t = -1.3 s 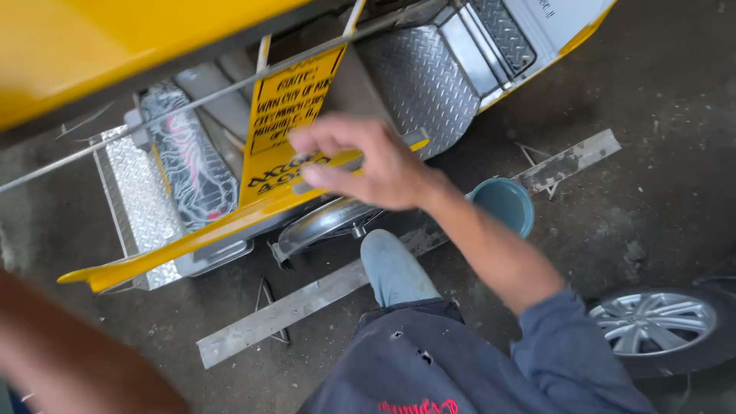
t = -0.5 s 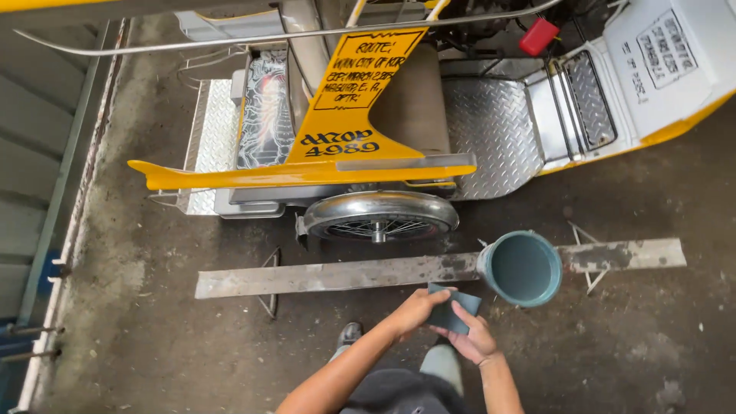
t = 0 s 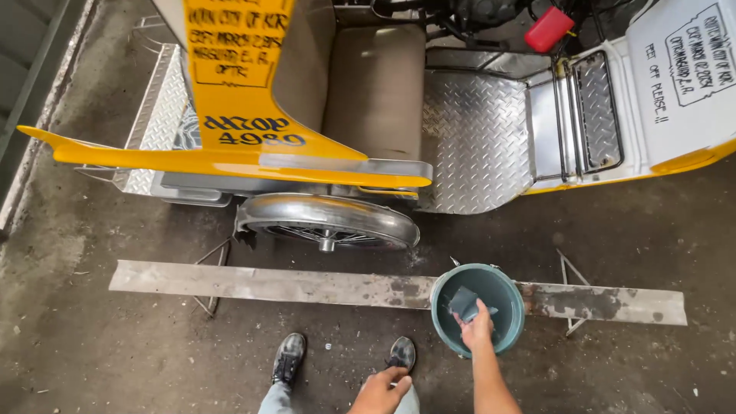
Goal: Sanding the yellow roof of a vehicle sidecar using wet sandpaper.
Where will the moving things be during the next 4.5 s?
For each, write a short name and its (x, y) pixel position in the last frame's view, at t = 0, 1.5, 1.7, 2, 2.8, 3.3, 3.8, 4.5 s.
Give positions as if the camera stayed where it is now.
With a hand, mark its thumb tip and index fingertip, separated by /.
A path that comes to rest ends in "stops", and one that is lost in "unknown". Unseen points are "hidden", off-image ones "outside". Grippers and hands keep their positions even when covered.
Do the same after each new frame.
dark gray-blue sandpaper piece: (465, 304) hidden hidden outside outside outside outside outside
left hand: (409, 380)/(405, 372) (498, 148)/(511, 161) outside outside outside outside outside outside

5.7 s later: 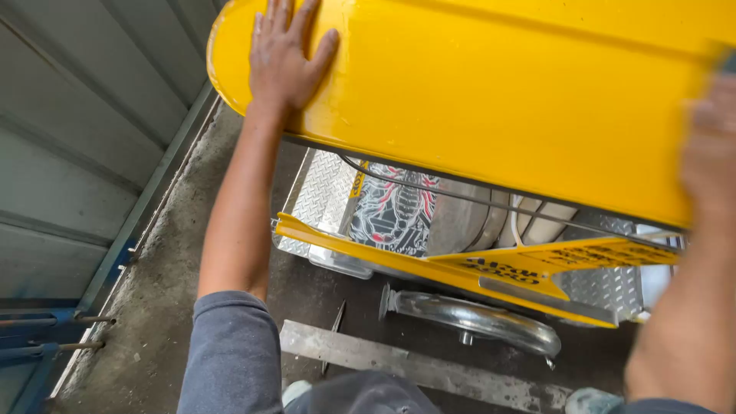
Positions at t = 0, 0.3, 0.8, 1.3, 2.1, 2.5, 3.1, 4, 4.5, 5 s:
dark gray-blue sandpaper piece: (727, 64) (442, 36) (441, 22) (444, 6) (364, 58) (362, 57) (320, 80) (236, 31) (185, 65) (188, 67)
left hand: (336, 33)/outside (334, 38)/outside (313, 71)/(333, 17) (311, 63)/(322, 0) (291, 57)/(320, 10) (271, 31)/outside (262, 18)/(293, 14) (263, 30)/(289, 23) unknown
right hand: (621, 103)/(615, 94) (446, 75)/(454, 51) (435, 57)/(459, 32) (429, 50)/(455, 32) (338, 94)/(363, 72) (339, 82)/(372, 67) (281, 96)/(317, 96) (209, 46)/(238, 49) (170, 63)/(196, 73) (173, 70)/(198, 67)

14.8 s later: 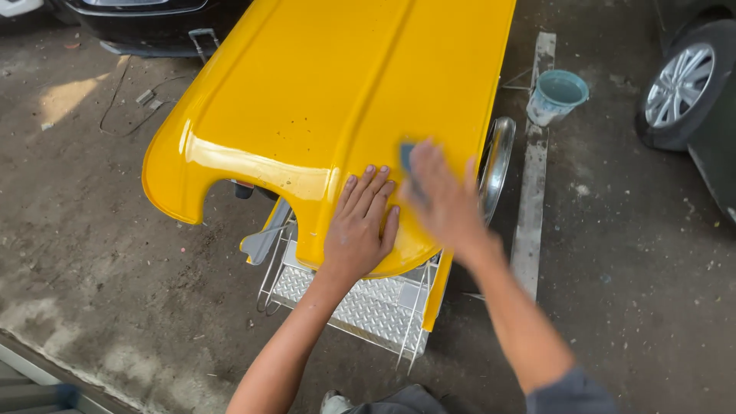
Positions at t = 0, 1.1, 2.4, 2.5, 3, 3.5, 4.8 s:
dark gray-blue sandpaper piece: (412, 168) (436, 90) (436, 95) (421, 95) (431, 99) (436, 102) hidden
left hand: (392, 210)/(389, 185) (390, 203)/(389, 191) (455, 104)/(435, 95) (432, 104)/(420, 93) (455, 127)/(435, 85) (450, 122)/(438, 87) unknown
right hand: (405, 190)/(421, 146) (422, 114)/(436, 81) (430, 107)/(430, 110) (436, 98)/(438, 98) (478, 86)/(478, 98) (475, 87)/(483, 98) (485, 91)/(495, 105)

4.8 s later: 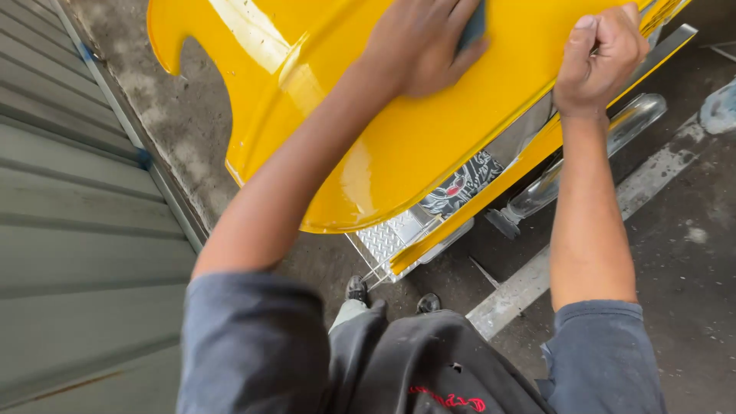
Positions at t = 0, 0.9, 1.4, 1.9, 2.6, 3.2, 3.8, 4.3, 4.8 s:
right hand: (583, 18)/(589, 50) outside/(614, 29) outside/(616, 23) outside/(627, 29) outside/(641, 11) outside/(616, 9) outside/(609, 20) outside/(605, 26) outside/(609, 17)

